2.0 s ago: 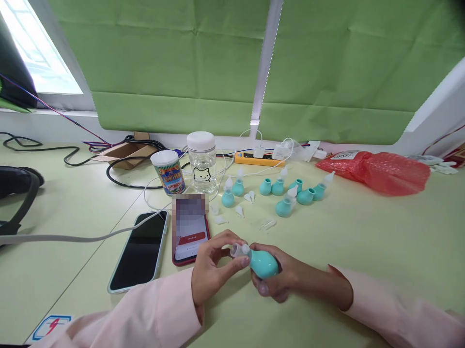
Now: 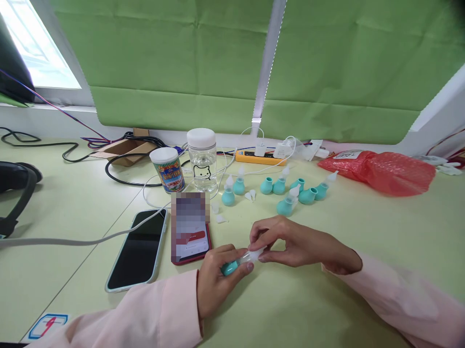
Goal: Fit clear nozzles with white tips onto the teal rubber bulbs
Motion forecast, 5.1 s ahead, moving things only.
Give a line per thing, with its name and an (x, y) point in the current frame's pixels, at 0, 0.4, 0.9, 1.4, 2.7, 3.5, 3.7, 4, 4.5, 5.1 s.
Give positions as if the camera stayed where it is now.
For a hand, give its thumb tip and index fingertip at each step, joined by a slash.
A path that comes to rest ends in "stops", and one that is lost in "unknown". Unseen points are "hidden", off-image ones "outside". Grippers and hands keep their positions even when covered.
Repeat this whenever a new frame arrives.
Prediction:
teal rubber bulb: (230, 268) (228, 264) (229, 270) (266, 196) stops
clear plastic nozzle: (246, 258) (243, 254) (242, 248) (271, 189) stops
clear plastic nozzle: (269, 224) (269, 224) (269, 224) (269, 224) (265, 225) (243, 249) (243, 254) (243, 251) (240, 250) (243, 247)
white cone tip: (255, 254) (252, 249) (250, 238) (275, 183) stops
left hand: (254, 264)/(255, 268) (250, 257)/(251, 271) (237, 241)/(248, 249) (239, 243)/(247, 244) (244, 259)/(251, 261) (247, 254)/(242, 244) (247, 259)/(246, 250) (248, 257)/(242, 244) (249, 255)/(240, 246) (244, 247)/(231, 252)
right hand: (261, 260)/(246, 260) (255, 260)/(244, 252) (250, 244)/(246, 235) (273, 182)/(274, 184) (276, 223)/(264, 225) (257, 239)/(251, 229) (263, 229)/(257, 226) (255, 237)/(249, 239) (248, 252)/(238, 253) (249, 255)/(244, 255)

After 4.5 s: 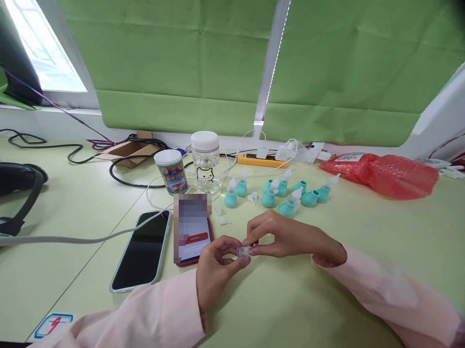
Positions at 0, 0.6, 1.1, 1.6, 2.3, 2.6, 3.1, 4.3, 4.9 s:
left hand: (253, 257)/(244, 248) (247, 249)/(234, 253) (246, 250)/(234, 255) (247, 250)/(235, 256) (244, 246)/(231, 249) (245, 247)/(231, 251) (247, 250)/(232, 255) (243, 255)/(240, 235) (243, 255)/(241, 238)
right hand: (252, 254)/(242, 255) (253, 257)/(247, 257) (249, 254)/(245, 258) (246, 253)/(241, 252) (247, 251)/(242, 244) (248, 252)/(243, 246) (250, 256)/(246, 249) (253, 255)/(256, 249) (253, 256)/(262, 256)

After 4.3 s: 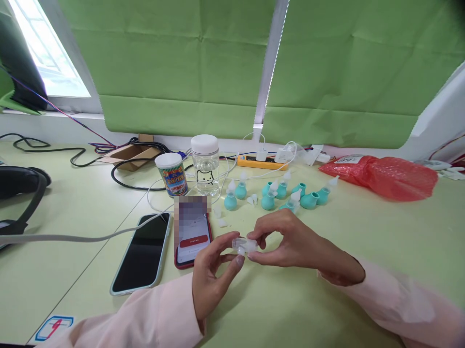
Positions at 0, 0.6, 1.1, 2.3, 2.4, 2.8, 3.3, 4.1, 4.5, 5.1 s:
teal rubber bulb: (308, 201) (308, 201) (308, 201) (308, 201) (308, 201) (308, 201) (308, 201) (308, 201) (310, 200) (317, 181)
clear plastic nozzle: (244, 246) (246, 248) (249, 255) (247, 252) (247, 253) (246, 251) (249, 256) (246, 254) stops
left hand: (242, 257)/(239, 237) (242, 257)/(241, 240) (248, 263)/(252, 250) (248, 255)/(256, 252) (244, 252)/(256, 251) (249, 254)/(256, 256) (248, 256)/(249, 249) (249, 255)/(240, 252) (248, 256)/(246, 249) (248, 254)/(245, 249)
right hand: (251, 257)/(255, 251) (252, 258)/(261, 258) (255, 266)/(261, 265) (254, 261)/(252, 254) (254, 260)/(253, 253) (251, 254)/(255, 258) (257, 244)/(255, 250) (311, 198)/(310, 192) (316, 201)/(310, 194) (321, 189)/(317, 178)

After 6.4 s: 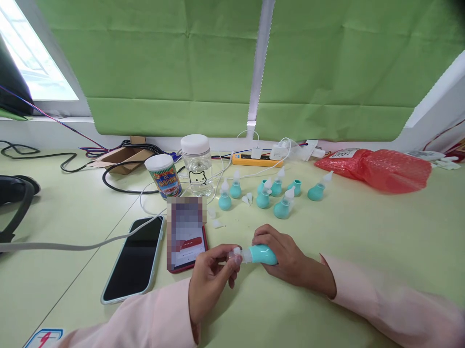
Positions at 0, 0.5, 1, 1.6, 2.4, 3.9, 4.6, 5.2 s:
teal rubber bulb: (263, 254) (261, 257) (260, 256) (259, 258) (258, 262) (227, 277) stops
clear plastic nozzle: (241, 255) (241, 256) (238, 255) (239, 258) (238, 256) (246, 263) stops
white cone tip: (217, 223) (217, 223) (217, 223) (217, 223) (217, 223) (259, 259) (258, 263) (255, 264)
left hand: (241, 254)/(244, 252) (242, 261)/(248, 257) (244, 260)/(249, 255) (244, 264)/(253, 256) (243, 267)/(244, 252) (249, 266)/(252, 266) (252, 270)/(255, 268) (251, 271)/(255, 263)
right hand: (263, 253)/(252, 249) (259, 255)/(250, 255) (257, 258)/(250, 257) (253, 280)/(253, 268) (248, 292)/(246, 276) (262, 274)/(251, 261) (264, 277)/(253, 270) (260, 278)/(248, 268)

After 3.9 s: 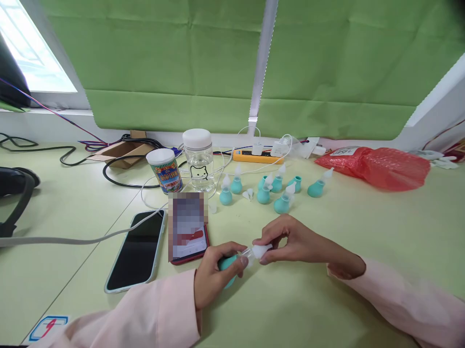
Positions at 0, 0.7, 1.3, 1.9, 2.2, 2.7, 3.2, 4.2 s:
teal rubber bulb: (228, 268) (228, 265) (229, 266) (241, 220) (250, 205) stops
clear plastic nozzle: (246, 256) (246, 259) (246, 259) (255, 201) (253, 194) hidden hidden (251, 195)
clear plastic nozzle: (212, 208) (212, 208) (212, 208) (212, 208) (212, 208) (212, 208) (226, 213) (239, 247)
white cone tip: (259, 251) (259, 255) (255, 257) (263, 189) (256, 189) stops
left hand: (250, 258)/(252, 259) (253, 262)/(255, 260) (251, 263)/(255, 256) (229, 245)/(238, 231) (241, 255)/(248, 254) (243, 259)/(249, 261) (242, 251)/(240, 250) (245, 250)/(243, 243)
right hand: (262, 266)/(252, 254) (264, 269)/(253, 262) (260, 269)/(248, 260) (254, 198)/(262, 202) (253, 193)/(261, 198) (222, 209)/(218, 203) (222, 217)/(221, 215) (265, 231)/(262, 234)

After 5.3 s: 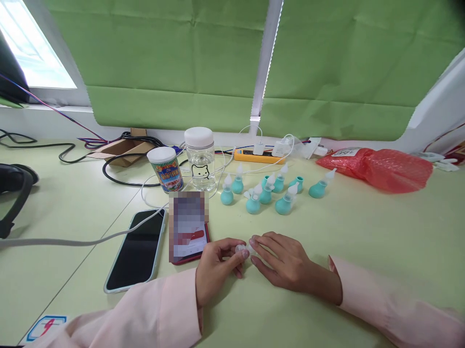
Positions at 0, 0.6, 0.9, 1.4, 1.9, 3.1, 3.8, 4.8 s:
teal rubber bulb: (296, 185) (296, 185) (296, 185) (296, 185) (296, 185) (296, 185) (302, 177) (257, 253)
clear plastic nozzle: (245, 249) (245, 252) (245, 253) (247, 251) (247, 252) (238, 250) (236, 239) (244, 242)
left hand: (252, 252)/(251, 250) (252, 251)/(252, 254) (252, 253)/(252, 254) (252, 252)/(252, 253) (252, 252)/(251, 253) (248, 254)/(248, 255) (239, 238)/(241, 233) (244, 249)/(249, 235)
right hand: (256, 258)/(249, 247) (252, 261)/(249, 248) (252, 263)/(247, 252) (253, 261)/(250, 249) (252, 261)/(248, 249) (299, 159)/(294, 156) (301, 176)/(302, 173) (250, 262)/(245, 254)

